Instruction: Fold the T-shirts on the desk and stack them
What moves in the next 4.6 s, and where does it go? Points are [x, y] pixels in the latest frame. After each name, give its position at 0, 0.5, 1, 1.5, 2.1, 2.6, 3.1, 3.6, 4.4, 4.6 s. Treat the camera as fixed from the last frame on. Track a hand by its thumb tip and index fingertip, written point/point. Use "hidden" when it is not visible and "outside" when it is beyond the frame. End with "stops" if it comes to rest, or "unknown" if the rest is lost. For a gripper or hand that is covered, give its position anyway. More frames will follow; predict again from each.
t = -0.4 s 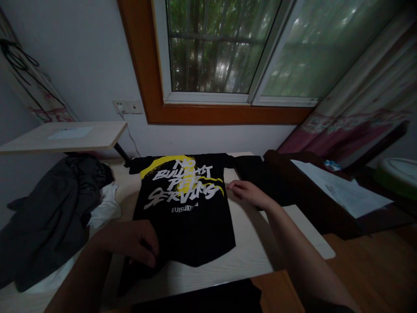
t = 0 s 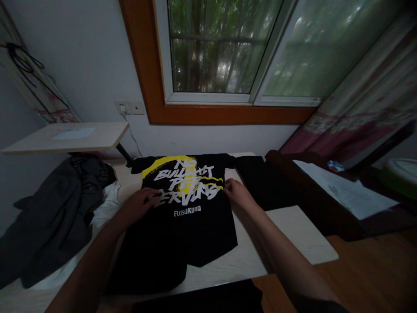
black T-shirt with white and yellow print: [182, 209] [180, 208] [182, 201] [182, 195] [182, 194] [182, 189] [180, 184] [180, 183] stops
left hand: [158, 198]/[160, 195] [155, 196]/[155, 188] [156, 189]/[156, 181] [155, 185]/[155, 177] [158, 198]/[162, 194] [159, 195]/[160, 187] [153, 184]/[156, 176] [163, 204]/[165, 201] [168, 209]/[171, 209] [168, 208]/[171, 209]
right hand: [225, 190]/[224, 184] [212, 208]/[209, 192] [218, 190]/[216, 184] [233, 179]/[232, 173] [217, 208]/[211, 201] [217, 197]/[212, 187] [220, 198]/[217, 195] [225, 202]/[223, 199] [206, 210]/[205, 203] [207, 203]/[206, 202]

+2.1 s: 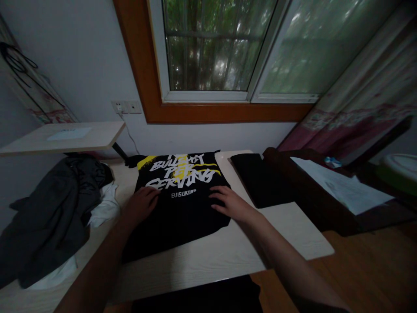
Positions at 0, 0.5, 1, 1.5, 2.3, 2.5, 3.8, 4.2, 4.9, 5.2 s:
black T-shirt with white and yellow print: [180, 192] [180, 187] [177, 182] [177, 181] [178, 179] [178, 179] [178, 181] [179, 181] [182, 181] [185, 181]
left hand: [156, 197]/[160, 193] [156, 194]/[157, 186] [151, 183]/[154, 175] [160, 203]/[163, 200] [166, 207]/[169, 207] [165, 207]/[168, 207] [167, 210]/[169, 211] [167, 211]/[169, 211] [144, 220]/[150, 215] [138, 222]/[144, 221]
right hand: [214, 206]/[209, 199] [214, 195]/[210, 186] [217, 195]/[214, 193] [222, 199]/[220, 197] [203, 208]/[202, 201] [205, 201]/[204, 200] [234, 195]/[230, 194] [231, 197]/[223, 192] [246, 197]/[239, 193] [246, 199]/[241, 197]

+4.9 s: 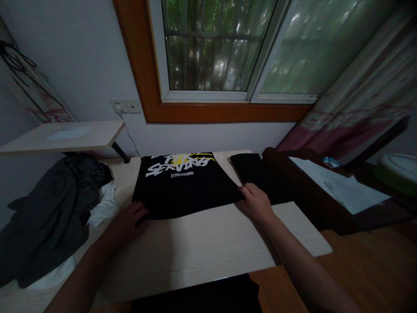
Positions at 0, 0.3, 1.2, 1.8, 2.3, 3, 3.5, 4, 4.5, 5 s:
black T-shirt with white and yellow print: [182, 180] [184, 180] [184, 184] [184, 184] [183, 184] [183, 184] [187, 199] [192, 216] [192, 216] [192, 219]
left hand: [144, 220]/[149, 214] [138, 222]/[144, 220] [136, 226]/[140, 228] [146, 223]/[143, 224] [144, 215]/[144, 219] [137, 198]/[138, 192] [126, 230]/[131, 230] [136, 226]/[136, 228] [144, 192]/[144, 185] [135, 205]/[135, 197]
right hand: [245, 196]/[238, 192] [245, 198]/[240, 196] [243, 205]/[244, 208] [248, 199]/[242, 198] [219, 176]/[217, 171] [225, 176]/[223, 173] [236, 190]/[232, 188] [235, 193]/[236, 192] [214, 182]/[211, 176] [219, 185]/[221, 182]

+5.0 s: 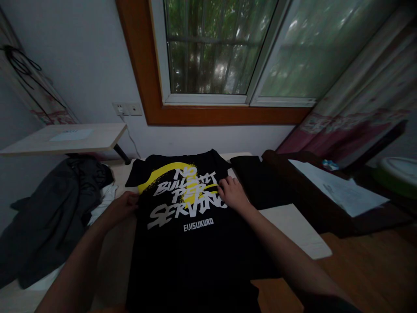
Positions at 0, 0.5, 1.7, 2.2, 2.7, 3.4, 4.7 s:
black T-shirt with white and yellow print: [192, 221] [190, 228] [184, 234] [185, 233] [185, 234] [187, 249] [186, 251]
left hand: [136, 206]/[136, 199] [130, 217]/[136, 211] [141, 173]/[140, 165] [127, 174]/[129, 171] [157, 174]/[157, 171] [163, 200]/[164, 203] [152, 199]/[160, 199]
right hand: [219, 187]/[221, 184] [218, 197]/[222, 195] [214, 167]/[216, 164] [235, 162]/[234, 163] [200, 178]/[200, 174] [206, 193]/[207, 197] [207, 189]/[202, 190]

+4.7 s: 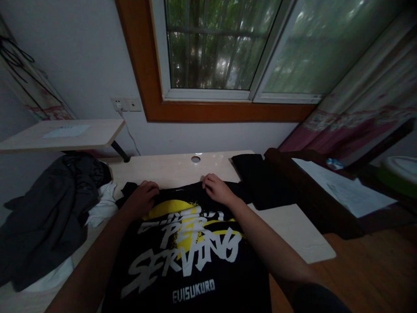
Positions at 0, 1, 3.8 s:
black T-shirt with white and yellow print: [186, 252] [186, 251] [191, 244]
left hand: [151, 198]/[159, 198] [150, 186]/[151, 185] [177, 179]/[181, 180]
right hand: [208, 188]/[203, 189] [205, 182]/[202, 180] [198, 209]/[194, 206]

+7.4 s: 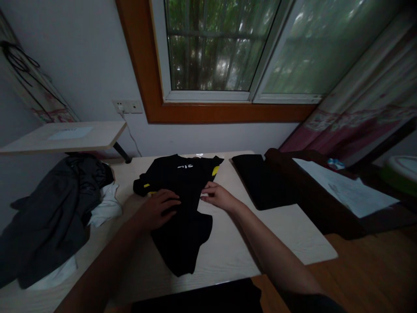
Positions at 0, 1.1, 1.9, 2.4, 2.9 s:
black T-shirt with white and yellow print: [182, 207] [176, 197] [180, 187] [180, 205] [181, 209]
left hand: [171, 210]/[180, 203] [169, 202]/[171, 201] [133, 184]/[136, 186] [150, 206]/[158, 199] [160, 211]/[164, 207]
right hand: [200, 199]/[199, 195] [186, 197]/[191, 198] [220, 182]/[224, 179] [216, 182]/[216, 180] [205, 201]/[203, 203]

